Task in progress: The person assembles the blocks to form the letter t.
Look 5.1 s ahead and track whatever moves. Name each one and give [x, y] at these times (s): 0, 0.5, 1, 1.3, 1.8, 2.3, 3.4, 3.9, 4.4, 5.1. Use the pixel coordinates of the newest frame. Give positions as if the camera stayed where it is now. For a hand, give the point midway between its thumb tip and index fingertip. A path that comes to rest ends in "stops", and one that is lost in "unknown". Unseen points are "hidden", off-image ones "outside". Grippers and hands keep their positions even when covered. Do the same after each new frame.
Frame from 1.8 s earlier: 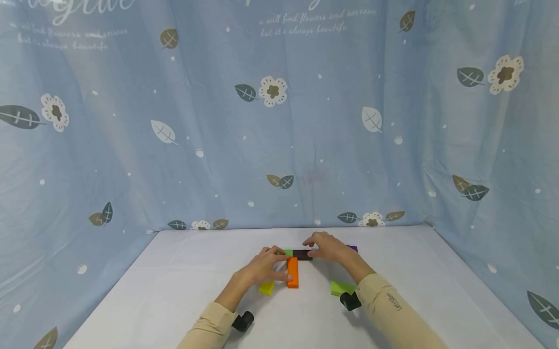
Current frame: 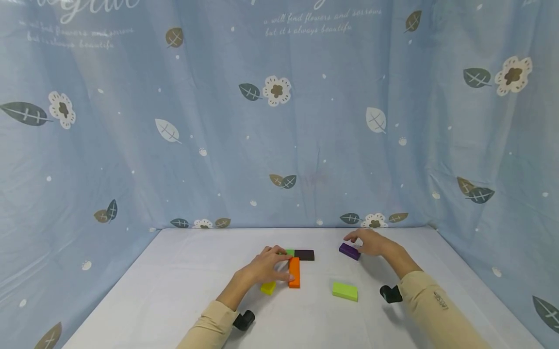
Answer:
purple block: [349, 251] [348, 250] [346, 251] [347, 251] [347, 251] [347, 252] [342, 250] [338, 249] [333, 249] [325, 249]
right hand: [352, 248] [350, 251] [347, 255] [346, 255] [345, 255] [347, 255] [342, 253] [337, 252] [332, 252] [324, 251]

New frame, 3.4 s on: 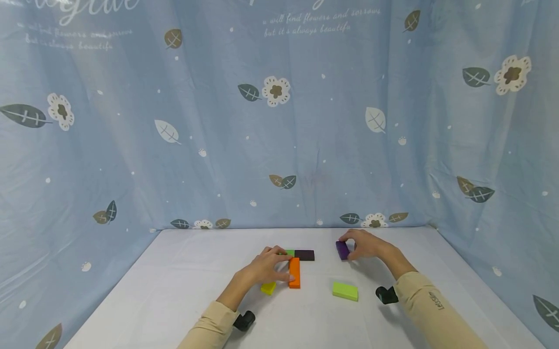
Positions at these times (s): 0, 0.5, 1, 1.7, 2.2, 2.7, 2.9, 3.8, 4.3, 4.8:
purple block: [342, 250] [338, 249] [333, 250] [325, 249] [319, 248] [315, 245] [314, 244] [305, 243] [302, 242] [299, 241]
right hand: [342, 253] [337, 253] [332, 252] [324, 251] [318, 250] [314, 247] [312, 246] [303, 246] [300, 245] [297, 244]

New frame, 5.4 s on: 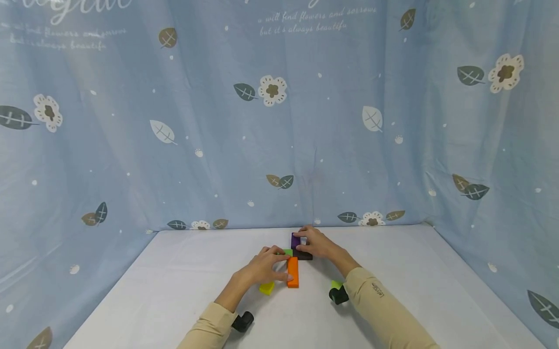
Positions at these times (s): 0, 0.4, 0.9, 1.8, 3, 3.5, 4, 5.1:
right hand: [293, 244] [292, 245] [291, 246] [291, 246] [291, 249] [290, 254] [289, 257] [288, 262]

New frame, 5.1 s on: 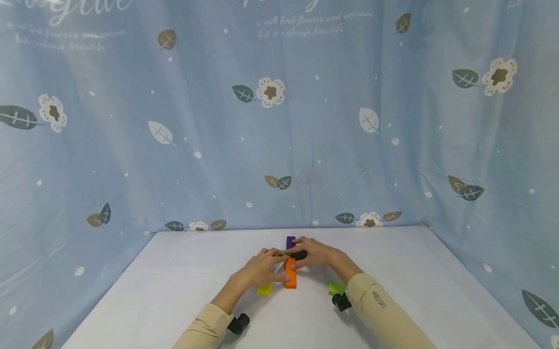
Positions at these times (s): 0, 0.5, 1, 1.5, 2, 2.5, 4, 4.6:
left hand: [287, 271] [288, 272] [279, 281] [269, 289] [261, 289] [263, 293] [265, 291] [269, 292]

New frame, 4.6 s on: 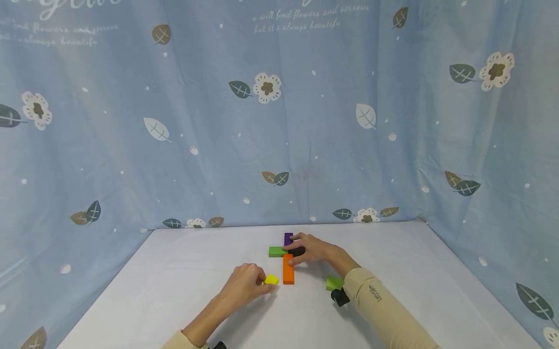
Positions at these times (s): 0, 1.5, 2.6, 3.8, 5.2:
small yellow block: [272, 280] [291, 290] stops
left hand: [267, 289] [287, 298] [290, 305] [292, 302] [285, 262]

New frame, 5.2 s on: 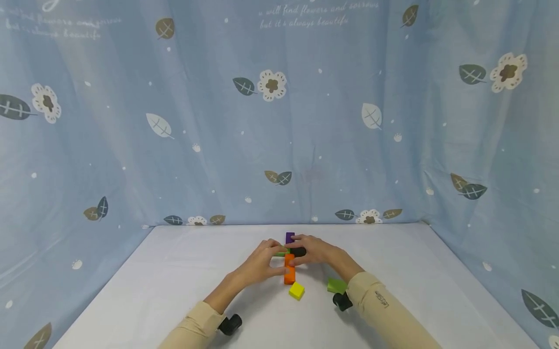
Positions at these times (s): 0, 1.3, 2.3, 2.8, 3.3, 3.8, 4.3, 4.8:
right hand: [285, 257] [325, 270] [338, 291] [339, 292] [339, 292] [337, 292] [333, 291] [330, 293]

